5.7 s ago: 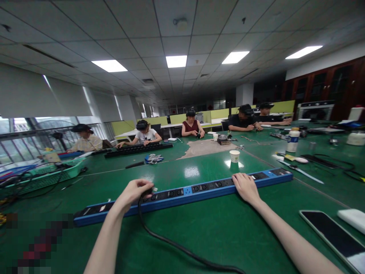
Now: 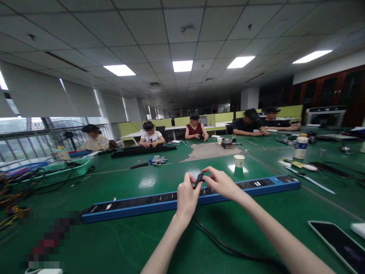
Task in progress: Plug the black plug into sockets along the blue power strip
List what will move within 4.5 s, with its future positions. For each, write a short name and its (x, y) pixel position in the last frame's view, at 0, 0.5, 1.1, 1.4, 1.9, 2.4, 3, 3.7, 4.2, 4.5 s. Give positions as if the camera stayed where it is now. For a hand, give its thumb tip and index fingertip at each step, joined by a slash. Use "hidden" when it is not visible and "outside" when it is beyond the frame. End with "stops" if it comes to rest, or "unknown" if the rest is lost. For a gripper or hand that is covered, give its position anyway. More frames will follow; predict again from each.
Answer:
black plug with cord: (200, 178) (215, 183) (216, 187) (216, 188) (216, 186) (236, 166) (235, 180) (230, 180) stops
left hand: (200, 182)/(196, 181) (214, 188)/(215, 186) (198, 195)/(199, 188) stops
right hand: (205, 177)/(203, 174) (217, 179)/(214, 177) (217, 187)/(216, 186) (216, 187)/(215, 186) (217, 183)/(214, 181) (237, 169)/(234, 164) (235, 182)/(234, 180) (229, 178)/(233, 180) stops

